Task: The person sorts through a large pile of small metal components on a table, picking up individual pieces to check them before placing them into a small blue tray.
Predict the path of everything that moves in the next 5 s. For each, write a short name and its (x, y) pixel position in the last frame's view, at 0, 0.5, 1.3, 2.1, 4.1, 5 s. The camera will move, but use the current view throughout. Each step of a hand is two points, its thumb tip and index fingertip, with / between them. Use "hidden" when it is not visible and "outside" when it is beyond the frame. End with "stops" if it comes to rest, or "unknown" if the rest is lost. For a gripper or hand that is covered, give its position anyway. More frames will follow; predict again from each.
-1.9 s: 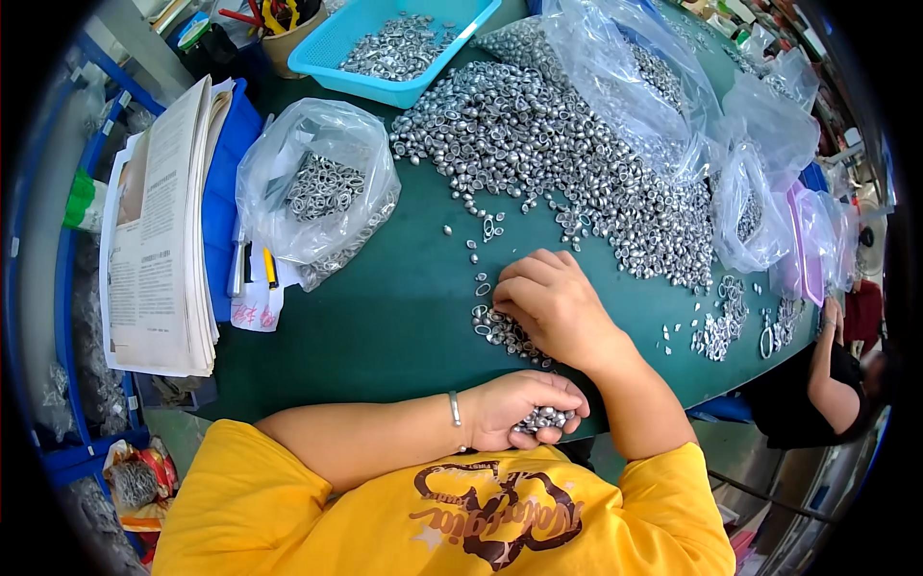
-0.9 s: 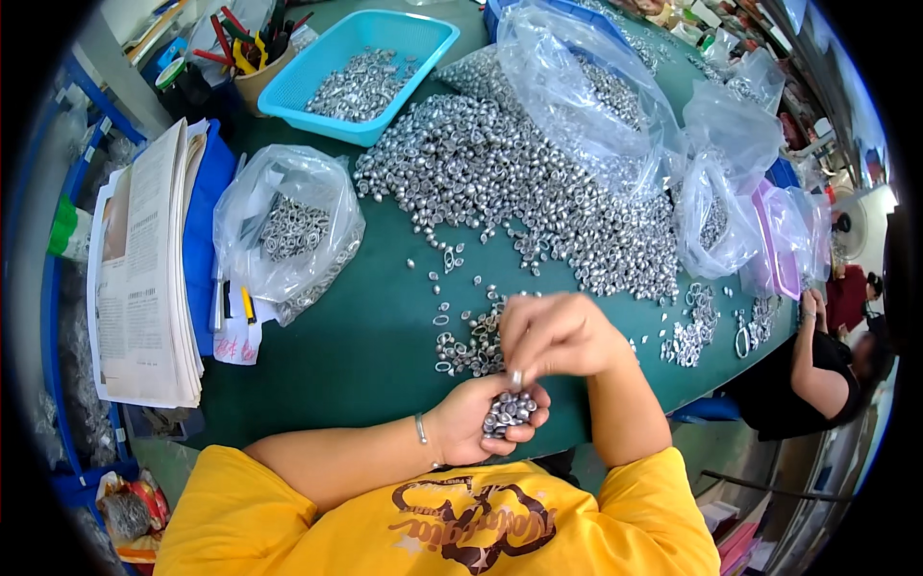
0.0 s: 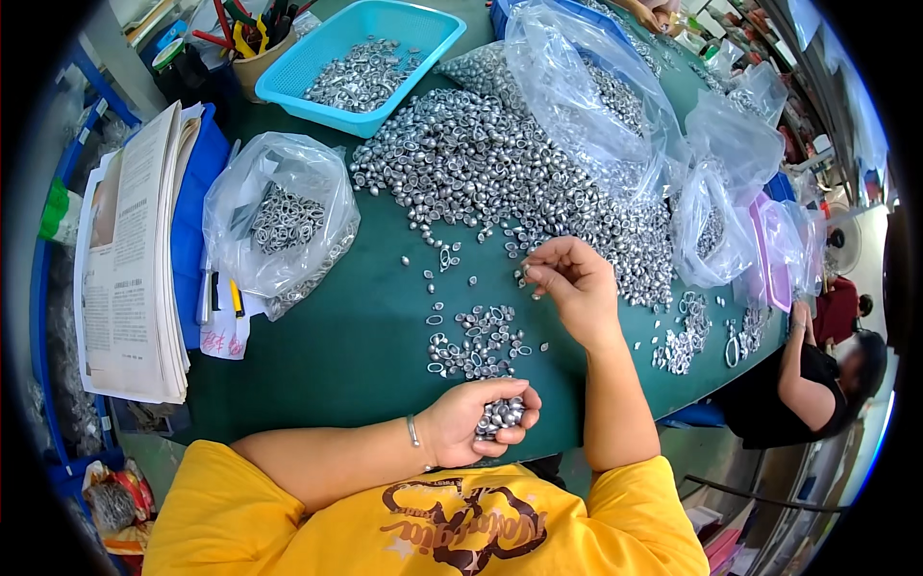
right hand: (532, 272)/(537, 261) (537, 283)/(556, 257) (516, 177)/(501, 160) (544, 249)/(532, 245) (525, 258)/(520, 243) (549, 242)/(544, 233)

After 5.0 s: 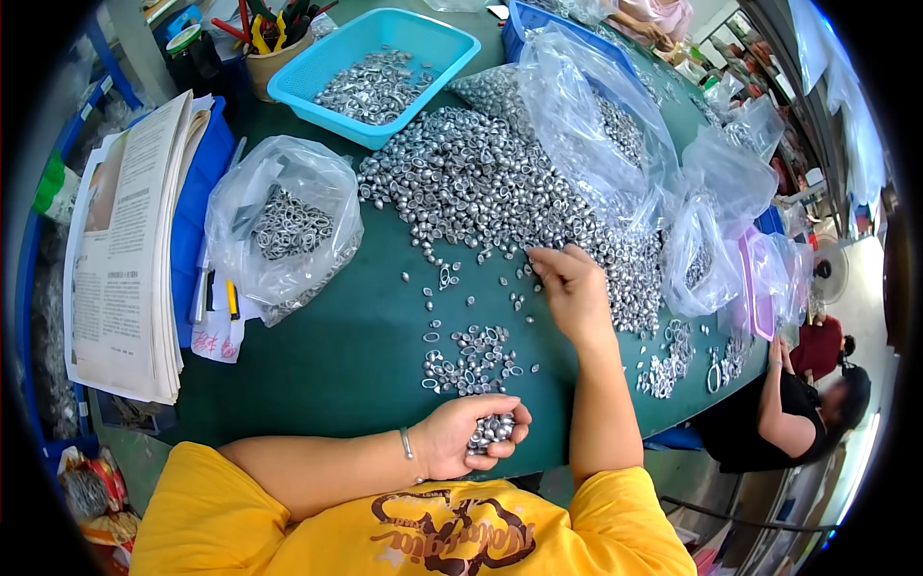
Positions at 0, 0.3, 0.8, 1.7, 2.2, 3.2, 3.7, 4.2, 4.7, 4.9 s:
small silver metal piece: hidden hidden hidden hidden hidden (518, 271) (550, 246) (557, 260) hidden hidden
right hand: (545, 266)/(541, 258) (540, 273)/(534, 269) (623, 247)/(613, 255) (547, 254)/(548, 258) (524, 272)/(513, 267) (526, 276)/(519, 264) (555, 238)/(546, 238) (561, 247)/(555, 259) (526, 257)/(522, 245) (526, 268)/(520, 257)

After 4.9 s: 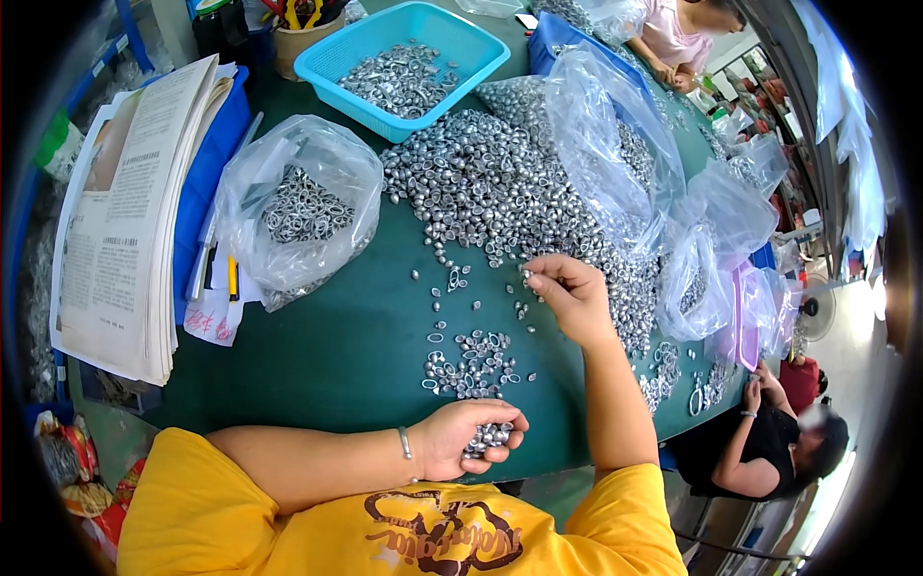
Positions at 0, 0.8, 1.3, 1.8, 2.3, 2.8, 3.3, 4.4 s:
handful of small silver metal components: (487, 438) (491, 438) (491, 437) (479, 404) (490, 369) hidden hidden hidden
left hand: (512, 411)/(518, 427) (515, 410)/(524, 426) (515, 409)/(525, 425) (489, 368)/(507, 387) (508, 324)/(522, 341) (583, 84)/(595, 101) (470, 279)/(474, 271) (453, 310)/(457, 301)
right hand: (531, 278)/(526, 266) (477, 250)/(484, 246) (494, 260)/(489, 262) (523, 314)/(510, 319) (579, 337)/(581, 328) (610, 329)/(609, 320) (573, 328)/(575, 319) (517, 375)/(523, 368)

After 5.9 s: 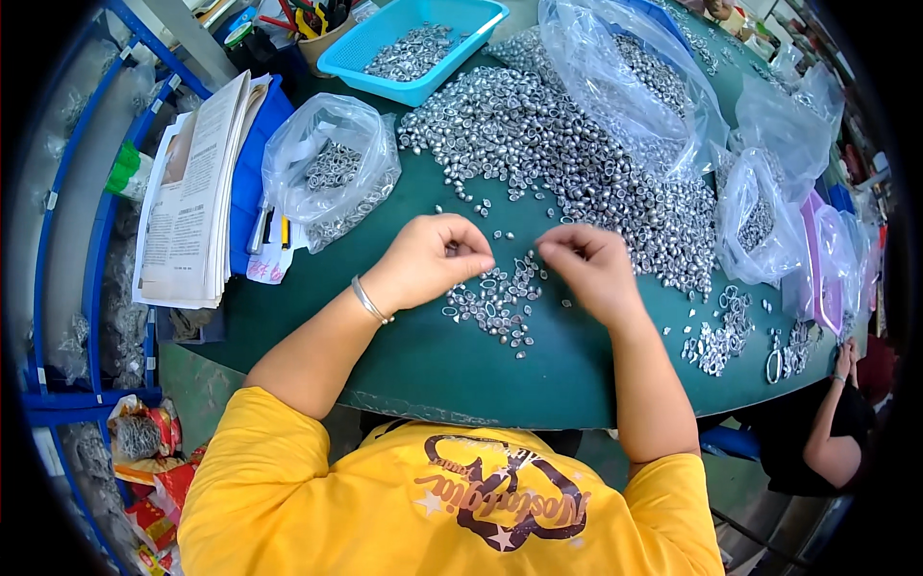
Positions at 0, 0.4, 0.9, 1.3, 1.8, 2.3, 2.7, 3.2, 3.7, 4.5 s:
left hand: (485, 263)/(483, 256) (486, 286)/(488, 276) (465, 297)/(471, 285) (467, 292)/(469, 283) (442, 260)/(449, 252) (451, 288)/(451, 281) (459, 284)/(462, 274) (457, 270)/(462, 269) (444, 312)/(447, 303) (466, 253)/(483, 278)
right hand: (551, 248)/(546, 243) (530, 276)/(529, 270) (508, 303)/(504, 294) (503, 316)/(499, 308) (548, 263)/(545, 252) (481, 297)/(488, 293) (486, 301)/(494, 302) (516, 269)/(515, 272) (542, 268)/(530, 261) (541, 263)/(531, 251)

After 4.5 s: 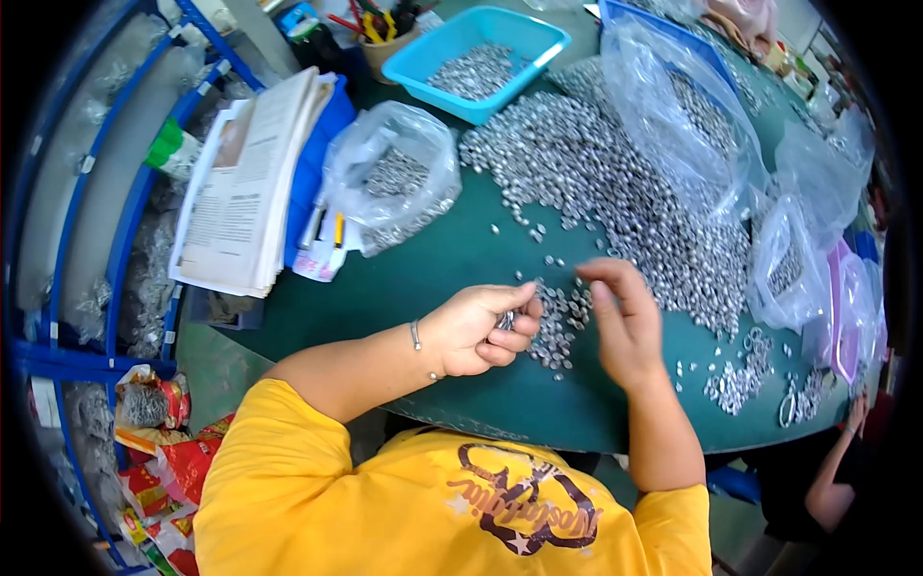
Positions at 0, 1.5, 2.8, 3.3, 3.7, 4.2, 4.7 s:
left hand: (525, 275)/(537, 300) (537, 309)/(537, 304) (521, 272)/(518, 272) (538, 324)/(540, 318) (533, 334)/(542, 320) (542, 343)/(546, 337) (539, 358)/(543, 348)
right hand: (592, 292)/(585, 280) (555, 317)/(556, 309) (861, 162)/(857, 154) (624, 351)/(617, 336) (583, 351)/(585, 342) (598, 342)/(594, 331) (586, 348)/(590, 329)

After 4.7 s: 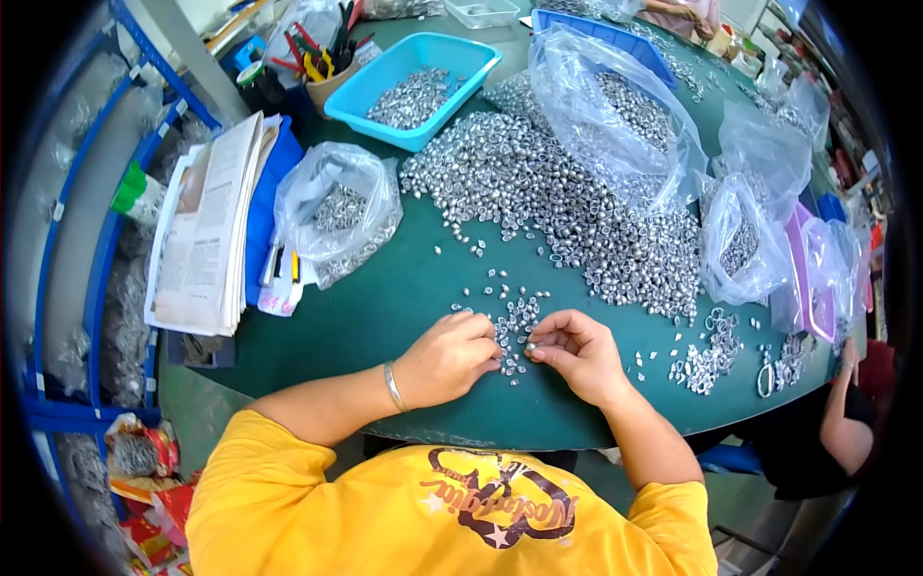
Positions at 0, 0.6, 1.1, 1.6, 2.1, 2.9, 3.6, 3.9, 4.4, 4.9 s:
small silver metal piece: (529, 347) (523, 361) (510, 352) hidden hidden hidden hidden hidden hidden hidden
left hand: (492, 367)/(494, 357) (501, 345)/(506, 345) (503, 350)/(508, 347) (503, 354)/(502, 348) (476, 324)/(476, 307) (318, 505)/(320, 504) (330, 484)/(330, 486) (334, 486)/(334, 488) (337, 523)/(335, 522) (328, 522)/(324, 522)
right hand: (537, 352)/(537, 333) (533, 359)/(529, 342) (525, 360)/(520, 352) (516, 365)/(515, 352) (647, 195)/(640, 175) (573, 346)/(569, 335) (573, 347)/(569, 339) (579, 345)/(574, 338) (597, 344)/(593, 339) (627, 408)/(625, 401)

